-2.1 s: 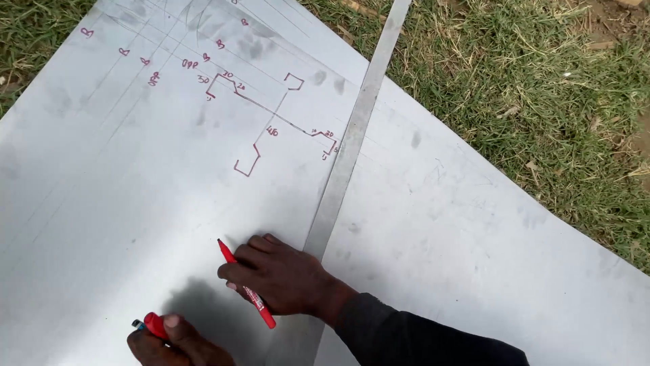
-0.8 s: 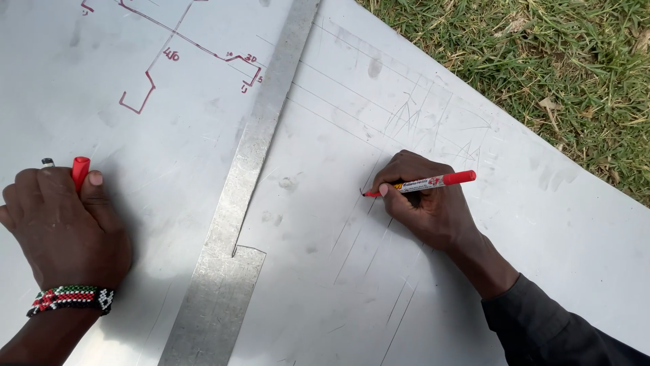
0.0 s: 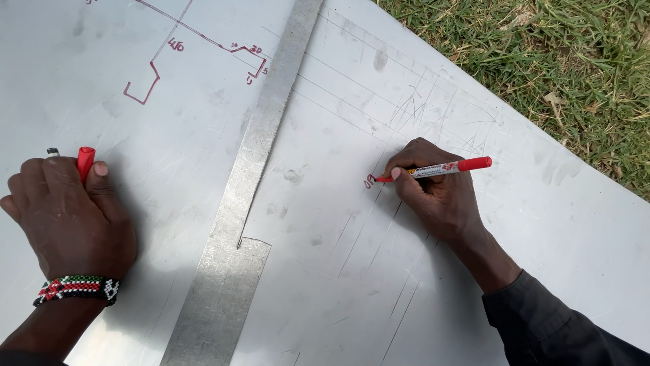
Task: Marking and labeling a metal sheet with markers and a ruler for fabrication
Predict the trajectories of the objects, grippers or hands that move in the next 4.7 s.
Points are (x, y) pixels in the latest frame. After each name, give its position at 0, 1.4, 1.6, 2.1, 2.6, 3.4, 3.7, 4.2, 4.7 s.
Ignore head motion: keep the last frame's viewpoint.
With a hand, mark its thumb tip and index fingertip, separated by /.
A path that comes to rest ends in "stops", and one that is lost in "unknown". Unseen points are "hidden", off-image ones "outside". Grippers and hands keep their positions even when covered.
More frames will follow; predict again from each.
red marker pen: (434, 170) (409, 120) (412, 122) (418, 111) (403, 97) (416, 78) (421, 80) (445, 43) (432, 38)
right hand: (396, 168)/(388, 181) (377, 113)/(369, 126) (379, 113)/(372, 128) (383, 100)/(375, 111) (372, 88)/(363, 95) (384, 69)/(377, 79) (391, 72)/(384, 85) (414, 28)/(406, 35) (402, 31)/(395, 43)

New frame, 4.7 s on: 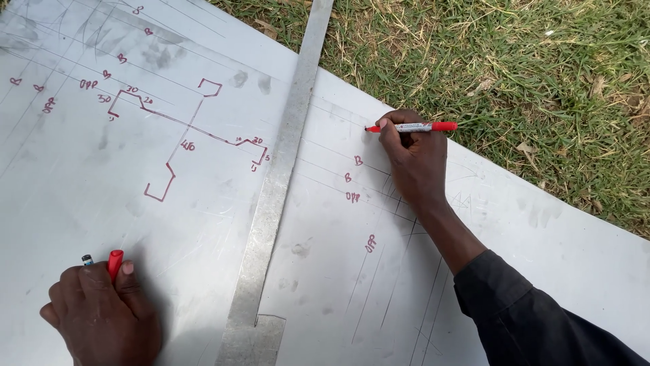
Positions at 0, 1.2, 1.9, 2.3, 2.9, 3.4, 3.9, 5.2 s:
red marker pen: (411, 127) (445, 252) (456, 247) (469, 255) (494, 259) (507, 278) (516, 289) outside
red marker cap: (115, 262) (114, 260) (112, 263) (113, 265) (109, 265) (105, 261) (103, 265) outside
blue pencil: (87, 261) (87, 259) (86, 262) (88, 263) (83, 263) hidden hidden outside
left hand: (117, 264)/(112, 272) (119, 269)/(109, 275) (118, 269)/(107, 276) (120, 272)/(109, 268) (118, 270)/(106, 270) (113, 268)/(106, 288) (114, 264)/(107, 289) outside
right hand: (385, 123)/(380, 132) (410, 248)/(402, 252) (421, 241)/(412, 248) (434, 249)/(424, 257) (458, 251)/(444, 258) (470, 268)/(458, 274) (479, 276)/(466, 281) outside

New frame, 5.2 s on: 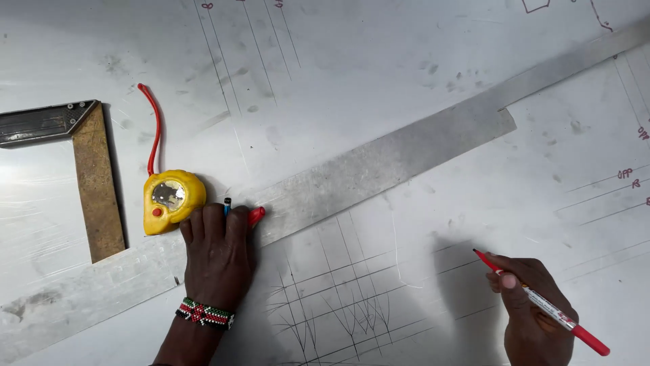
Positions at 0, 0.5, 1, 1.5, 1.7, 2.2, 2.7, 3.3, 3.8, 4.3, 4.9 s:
red marker pen: (541, 302) (438, 281) (433, 281) (439, 279) (440, 281) (400, 258) (404, 259) (410, 261) (458, 294) (454, 298) (465, 327)
red marker cap: (256, 216) (249, 189) (249, 185) stops
blue pencil: (226, 209) (220, 181) (221, 178) (220, 178) (220, 179) (221, 176) stops
left hand: (246, 219)/(241, 215) (243, 192)/(234, 192) (245, 190)/(233, 192) (241, 191)/(233, 193) (244, 189)/(233, 192) (240, 191)/(234, 193) (244, 188)/(235, 191) (243, 191)/(234, 192) (244, 189)/(233, 193) (247, 188)/(233, 193) (253, 186)/(231, 194)
right hand: (506, 271)/(489, 259) (402, 261)/(395, 259) (397, 258)/(390, 259) (402, 256)/(396, 259) (404, 256)/(399, 257) (367, 237)/(361, 235) (371, 238)/(367, 244) (376, 238)/(373, 246) (421, 268)/(415, 272) (421, 268)/(416, 272) (434, 295)/(424, 292)

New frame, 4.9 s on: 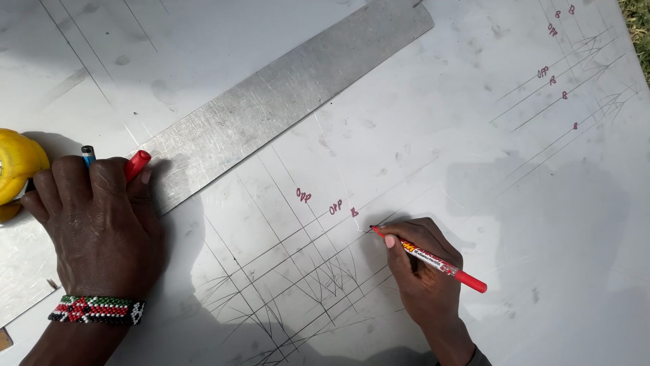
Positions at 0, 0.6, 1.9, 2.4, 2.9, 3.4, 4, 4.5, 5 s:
red marker pen: (428, 258) (436, 262) (408, 270) (334, 216) (330, 214) (297, 221) (300, 220) (247, 250) (257, 245)
red marker cap: (137, 164) (139, 162) (139, 159) (142, 156) (142, 157) (143, 156) stops
blue pencil: (88, 158) (91, 155) (93, 152) (97, 150) (100, 150) stops
left hand: (148, 165)/(121, 181) (148, 163)/(120, 180) (140, 167)/(123, 175) (134, 169)/(123, 176) (141, 166)/(127, 174) (143, 168)/(129, 173) stops
right hand: (391, 235)/(381, 235) (400, 237)/(389, 238) (370, 249)/(367, 239) (293, 208)/(289, 209) (291, 209)/(288, 203) (257, 217)/(253, 213) (256, 222)/(252, 215) (204, 249)/(197, 241) (215, 247)/(207, 239)

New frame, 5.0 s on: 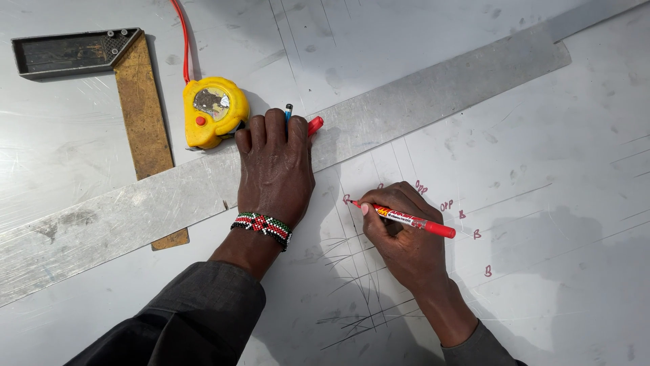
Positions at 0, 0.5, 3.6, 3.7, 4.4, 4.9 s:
red marker pen: (402, 218) (422, 243) (602, 268) (602, 272) (625, 264) (582, 288)
red marker cap: (315, 125) (315, 126) (295, 146) (304, 136) stops
blue pencil: (287, 113) (289, 115) (278, 135) (288, 124) (285, 115) (279, 120)
left hand: (306, 140)/(300, 137) (303, 136)/(298, 137) (294, 148)/(285, 144) (307, 139)/(291, 138) (306, 135)/(292, 130) (310, 139)/(299, 129)
right hand: (365, 212)/(360, 204) (383, 227)/(393, 221) (586, 262)/(573, 273) (591, 261)/(576, 275) (589, 233)/(571, 247) (579, 288)/(572, 289)

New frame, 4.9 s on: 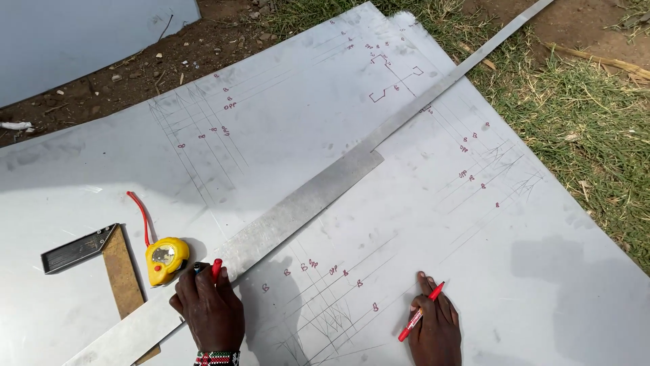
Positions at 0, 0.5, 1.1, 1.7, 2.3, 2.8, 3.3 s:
red marker pen: (421, 311) (419, 315) (419, 319) (419, 320) outside outside outside
red marker cap: (216, 268) outside outside outside outside (287, 346) (300, 356)
blue pencil: (200, 267) outside outside outside outside outside outside
left hand: (222, 271)/(214, 267) outside outside outside outside/(285, 364) (280, 362)/(305, 358) outside
right hand: (422, 312)/(414, 314) (418, 318)/(411, 318) (422, 324)/(414, 322) (422, 331)/(410, 324) outside/(318, 361) outside outside

